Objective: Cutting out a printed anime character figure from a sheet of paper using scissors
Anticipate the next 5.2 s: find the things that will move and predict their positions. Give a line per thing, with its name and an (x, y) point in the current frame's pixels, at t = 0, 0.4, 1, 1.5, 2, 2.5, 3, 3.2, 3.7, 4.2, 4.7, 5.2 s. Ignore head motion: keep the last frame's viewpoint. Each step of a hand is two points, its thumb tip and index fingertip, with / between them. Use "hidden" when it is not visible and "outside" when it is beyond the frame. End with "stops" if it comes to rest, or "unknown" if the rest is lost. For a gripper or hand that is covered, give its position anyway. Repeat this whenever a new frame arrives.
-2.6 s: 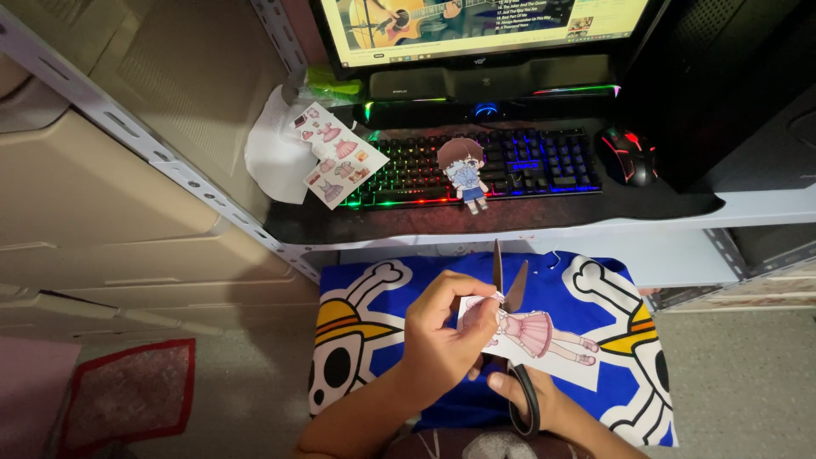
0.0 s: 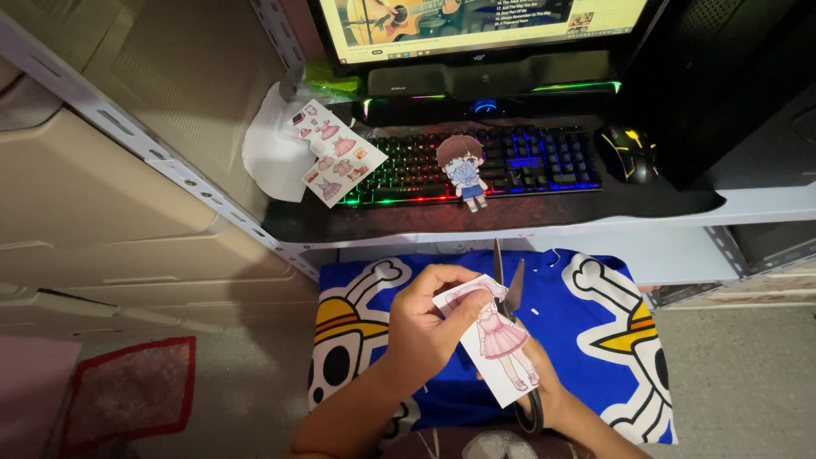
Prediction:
paper printed with pink-dressed anime girl: (495, 334) (492, 334) (484, 335) (481, 332) (476, 326) (480, 324) stops
left hand: (482, 302)/(475, 280) (481, 304)/(472, 280) (479, 302)/(468, 272) (480, 300)/(467, 266) (483, 296)/(470, 262) (489, 317)/(480, 253) (484, 315)/(477, 243) (484, 315)/(480, 243) (484, 314)/(481, 243) stops

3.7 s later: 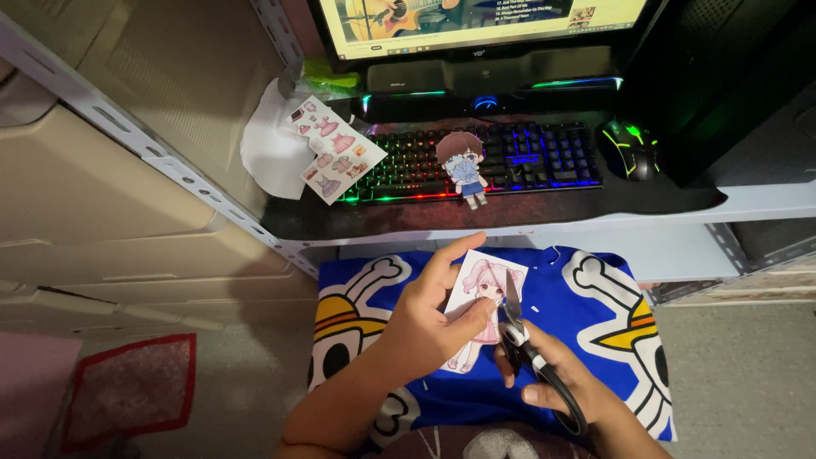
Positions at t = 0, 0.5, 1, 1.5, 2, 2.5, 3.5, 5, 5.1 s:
paper printed with pink-dressed anime girl: (481, 314) (481, 314) (481, 313) (480, 313) (481, 314) (480, 318) (474, 305) (511, 330) (511, 332)
left hand: (485, 310)/(482, 238) (486, 312)/(484, 239) (487, 313)/(485, 240) (487, 312)/(486, 243) (486, 312)/(481, 241) (484, 314)/(466, 247) (475, 304)/(449, 240) (492, 312)/(498, 292) (492, 314)/(499, 296)
right hand: (524, 400)/(492, 342) (523, 395)/(494, 343) (523, 391)/(494, 338) (520, 389)/(495, 344) (523, 386)/(494, 341) (512, 379)/(484, 326) (507, 388)/(476, 328) (504, 379)/(493, 318) (505, 379)/(494, 319)

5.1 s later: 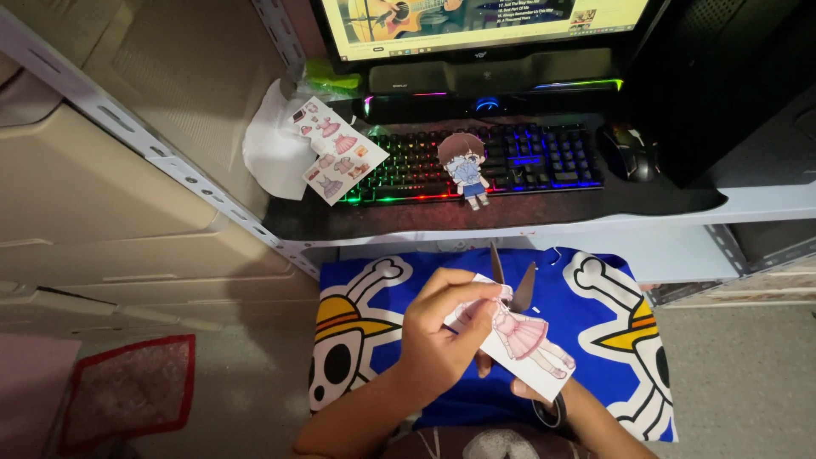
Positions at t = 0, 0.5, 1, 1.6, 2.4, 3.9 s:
paper printed with pink-dressed anime girl: (513, 331) (512, 335) (512, 335) (514, 334) (512, 335) (478, 329)
left hand: (494, 314)/(501, 295) (491, 313)/(497, 292) (491, 312)/(496, 290) (491, 314)/(495, 293) (495, 314)/(500, 296) (483, 300)/(477, 273)

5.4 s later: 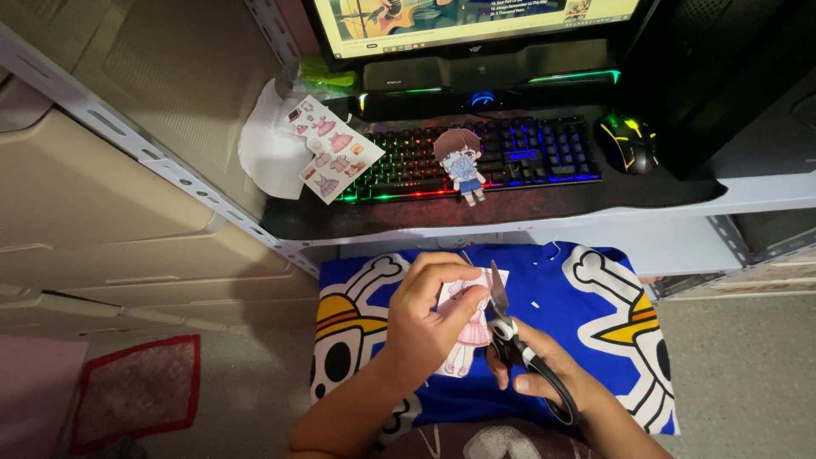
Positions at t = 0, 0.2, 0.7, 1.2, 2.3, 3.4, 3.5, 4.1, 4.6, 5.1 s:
paper printed with pink-dressed anime girl: (468, 321) (468, 322) (467, 322) (467, 322) (467, 321) (475, 324) (475, 324) (480, 324) (484, 322) (487, 324)
right hand: (515, 383)/(483, 336) (515, 382)/(482, 335) (515, 382)/(483, 337) (516, 382)/(482, 340) (512, 376)/(480, 335) (512, 372)/(477, 321) (510, 374)/(477, 318) (509, 372)/(479, 315) (511, 369)/(483, 316) (516, 369)/(486, 313)

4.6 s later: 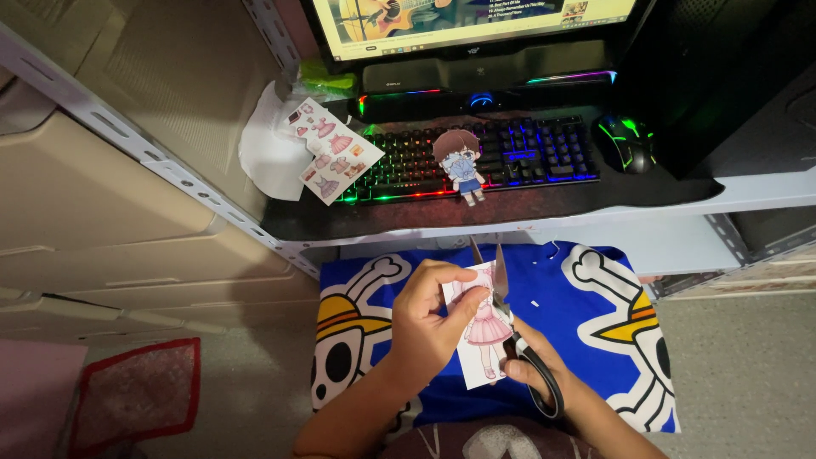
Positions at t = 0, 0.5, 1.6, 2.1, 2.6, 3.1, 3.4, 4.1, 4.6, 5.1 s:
right hand: (509, 369)/(481, 316) (514, 369)/(484, 314) (521, 377)/(483, 315) (525, 388)/(485, 318) (524, 384)/(487, 318) (529, 385)/(492, 318) (532, 383)/(490, 318) (532, 379)/(486, 322) (541, 378)/(489, 322) (528, 371)/(492, 330)

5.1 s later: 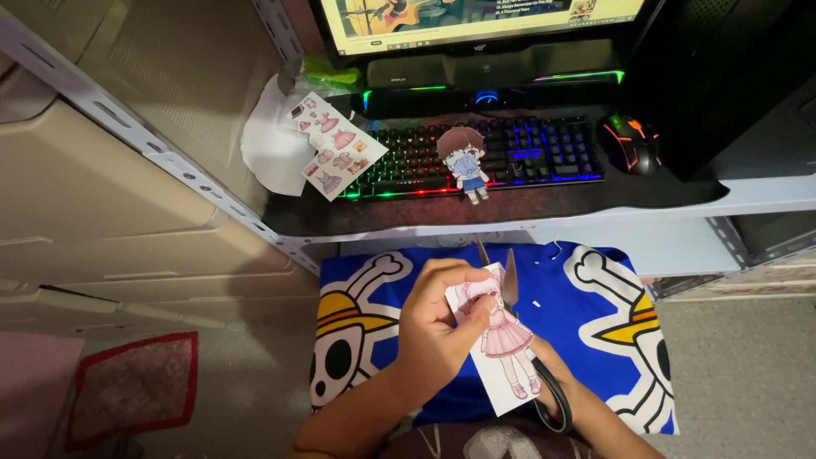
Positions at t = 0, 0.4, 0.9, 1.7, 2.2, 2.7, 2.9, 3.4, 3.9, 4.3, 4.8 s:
paper printed with pink-dressed anime girl: (498, 334) (502, 333) (508, 330) (514, 325) (515, 324) (515, 322) (514, 321) (498, 319) (507, 347) (510, 355) (511, 356)
black-handled scissors: (514, 321) (514, 321) (516, 320) (515, 319) (515, 319) (515, 317) (515, 318) (519, 322) (583, 281) (600, 291) (603, 299)
left hand: (489, 305)/(483, 276) (492, 305)/(486, 276) (490, 307)/(486, 277) (483, 307)/(485, 280) (484, 311)/(484, 283) (486, 313)/(484, 282) (487, 311)/(482, 282) (474, 301)/(474, 269) (491, 318)/(500, 288) (494, 320)/(503, 293) (496, 326)/(505, 296)
right hand: (532, 371)/(495, 329) (531, 361)/(492, 330) (526, 349)/(485, 329) (520, 329)/(479, 325) (512, 321)/(473, 322) (511, 317)/(474, 323) (511, 316)/(475, 324) (516, 326)/(483, 334) (528, 335)/(537, 280) (529, 335)/(553, 280) (528, 332)/(561, 282)

